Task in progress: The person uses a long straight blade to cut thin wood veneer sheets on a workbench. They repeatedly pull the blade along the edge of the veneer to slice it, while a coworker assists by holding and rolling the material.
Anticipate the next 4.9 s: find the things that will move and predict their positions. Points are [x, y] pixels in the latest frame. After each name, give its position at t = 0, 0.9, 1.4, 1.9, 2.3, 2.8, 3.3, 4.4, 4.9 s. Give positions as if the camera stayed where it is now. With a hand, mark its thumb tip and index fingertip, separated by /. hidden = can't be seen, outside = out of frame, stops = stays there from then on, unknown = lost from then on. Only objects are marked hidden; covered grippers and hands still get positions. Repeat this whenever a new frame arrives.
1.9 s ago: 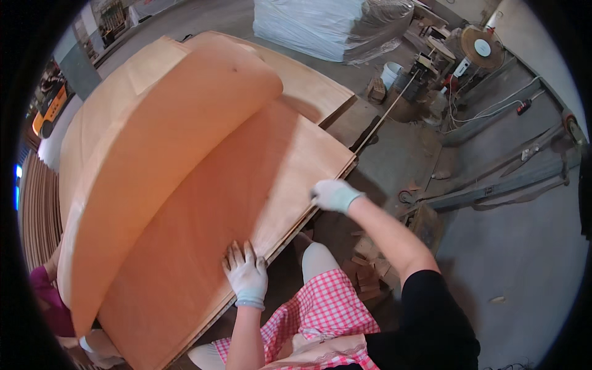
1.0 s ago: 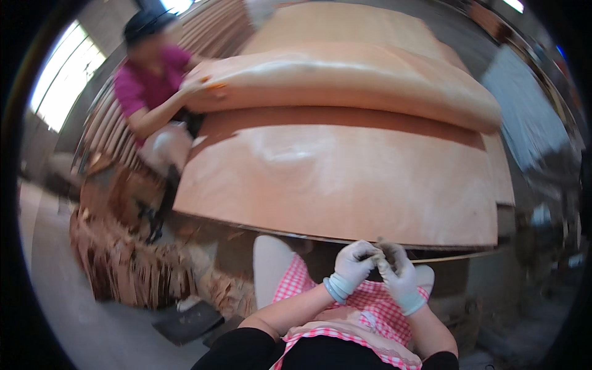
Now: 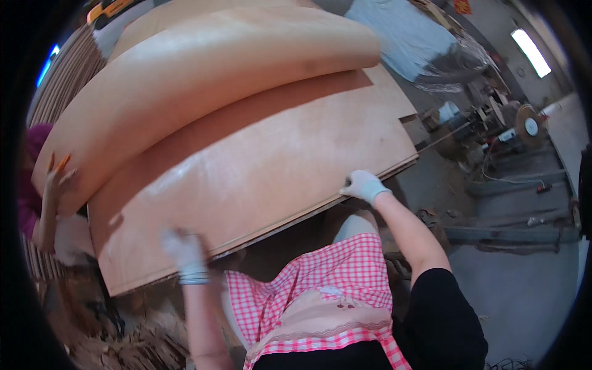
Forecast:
long thin tan strip of veneer tape: [310, 210] [447, 142] [365, 207] [216, 250] [289, 218] [410, 159] [449, 144] [235, 238] [382, 175]
left hand: [185, 235]/[168, 226] [301, 208]/[282, 192] [295, 236]/[291, 233] [120, 285]/[119, 287] [142, 255]/[128, 255] [302, 204]/[278, 177] [305, 213]/[291, 204] [120, 281]/[118, 281] [307, 202]/[284, 176]
right hand: [342, 192]/[350, 187] [419, 156]/[420, 159] [307, 235]/[302, 226] [361, 184]/[365, 180] [346, 191]/[355, 186] [379, 175]/[378, 174] [418, 157]/[420, 159] [354, 183]/[362, 177] [342, 189]/[346, 186]

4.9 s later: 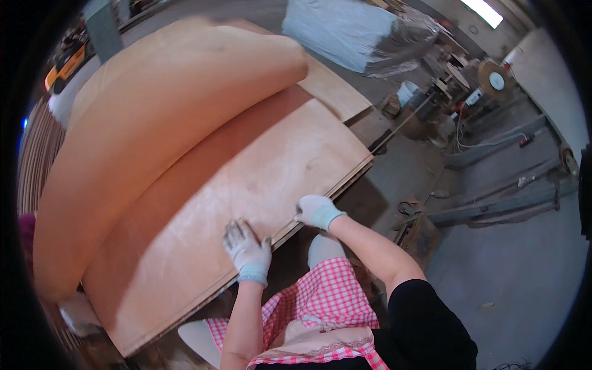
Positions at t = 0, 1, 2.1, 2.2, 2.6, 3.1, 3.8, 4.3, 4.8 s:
long thin tan strip of veneer tape: [333, 191] [330, 221] [281, 235] [300, 221] [405, 130] [352, 186] [189, 306] [278, 235] [322, 198]
left hand: [262, 241]/[231, 223] [280, 273]/[274, 266] [191, 276]/[169, 268] [241, 249]/[214, 233] [251, 249]/[227, 235] [288, 270]/[278, 259] [128, 343]/[129, 344] [179, 286]/[157, 279] [253, 250]/[223, 230]
right hand: [295, 218]/[301, 212] [273, 276]/[270, 268] [296, 221]/[303, 213] [293, 223]/[301, 216] [362, 165]/[361, 163] [309, 227]/[310, 225] [316, 206]/[320, 201] [298, 219]/[306, 210] [358, 167]/[358, 165]

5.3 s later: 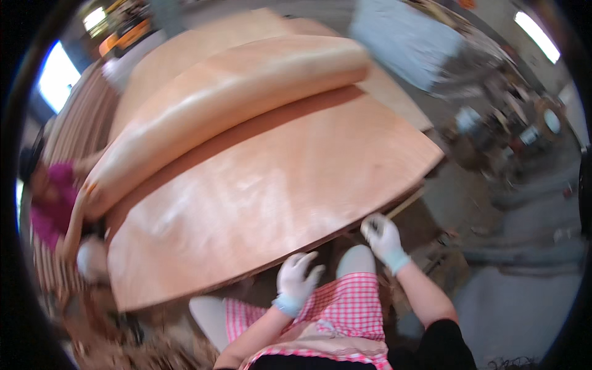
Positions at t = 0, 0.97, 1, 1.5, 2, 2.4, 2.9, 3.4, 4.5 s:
long thin tan strip of veneer tape: [407, 202] [239, 269] [249, 266] [387, 206] [473, 167] [383, 232] [208, 282] [282, 249] [418, 189]
left hand: [318, 267]/[311, 256] [138, 293]/[135, 293] [137, 294]/[133, 294] [307, 236]/[288, 212] [301, 241]/[284, 227] [322, 274]/[317, 264] [140, 297]/[140, 296] [155, 278]/[142, 274] [307, 275]/[297, 262]
right hand: [366, 225]/[367, 224] [358, 220]/[368, 213] [358, 221]/[368, 214] [350, 222]/[354, 217] [432, 183]/[434, 185] [318, 270]/[316, 264] [348, 226]/[350, 223] [340, 227]/[350, 220] [377, 213]/[378, 213]

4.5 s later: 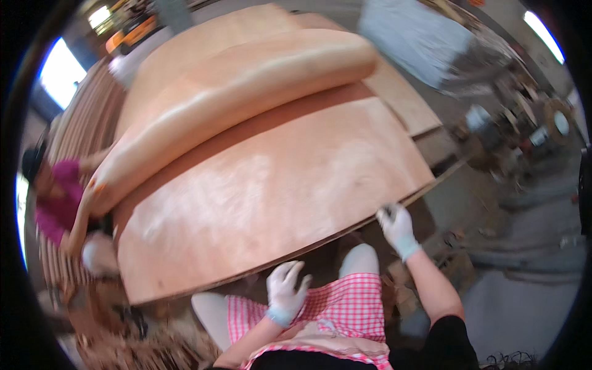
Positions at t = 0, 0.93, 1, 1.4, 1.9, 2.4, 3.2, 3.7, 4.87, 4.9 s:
long thin tan strip of veneer tape: [426, 189] [228, 269] [239, 264] [338, 229] [373, 217] [399, 223] [224, 273] [326, 237] [372, 242] [363, 246]
left hand: [309, 274]/[300, 260] [144, 289]/[143, 288] [145, 289]/[142, 288] [287, 239]/[263, 215] [284, 243]/[259, 221] [320, 275]/[311, 261] [143, 288]/[142, 288] [265, 245]/[247, 226] [301, 274]/[299, 270] [291, 273]/[290, 271]
right hand: [383, 212]/[384, 212] [359, 216]/[369, 209] [358, 217]/[370, 209] [344, 223]/[352, 217] [427, 180]/[428, 179] [343, 255]/[342, 251] [366, 222]/[375, 216] [344, 228]/[354, 224] [297, 278]/[294, 264] [292, 280]/[289, 260]

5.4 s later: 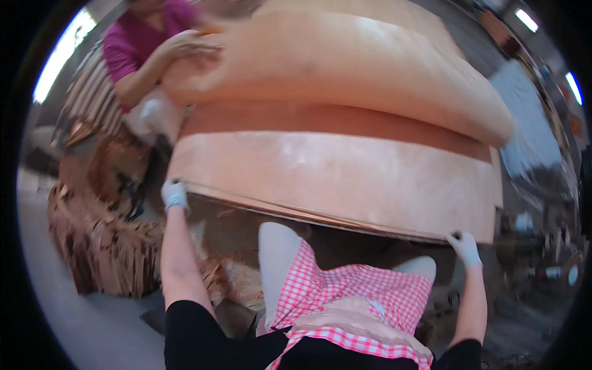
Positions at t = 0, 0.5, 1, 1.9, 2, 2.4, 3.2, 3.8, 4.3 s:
long thin tan strip of veneer tape: [310, 212] [423, 233] [515, 251] [313, 210] [305, 209] [362, 223] [447, 239] [465, 256] [306, 208]
left hand: [177, 178]/[176, 176] [379, 211]/[374, 186] [376, 217]/[370, 203] [199, 182]/[199, 178] [179, 178]/[179, 176] [199, 171]/[187, 163] [386, 223]/[388, 194] [409, 256]/[409, 250] [185, 174]/[184, 173]
right hand: [446, 236]/[450, 235] [429, 232]/[432, 232] [482, 244]/[482, 244] [434, 244]/[433, 243] [441, 242]/[443, 240] [427, 234]/[435, 234] [482, 242]/[482, 242] [407, 257]/[406, 249] [445, 236]/[448, 235]

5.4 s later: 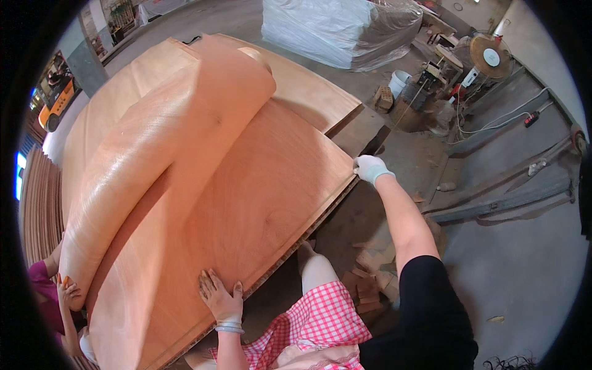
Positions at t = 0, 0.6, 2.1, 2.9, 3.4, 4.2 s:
long thin tan strip of veneer tape: [310, 225] [305, 255] [306, 222] [304, 268] [196, 329] [292, 233]
left hand: [238, 283]/[208, 270] [262, 304]/[259, 300] [228, 296]/[195, 279] [257, 316]/[252, 313] [149, 367]/[148, 368] [228, 292]/[192, 279]
right hand: [355, 169]/[356, 167] [256, 312]/[253, 303] [345, 181]/[344, 177] [256, 322]/[245, 306] [296, 232]/[302, 223] [308, 215]/[311, 211]

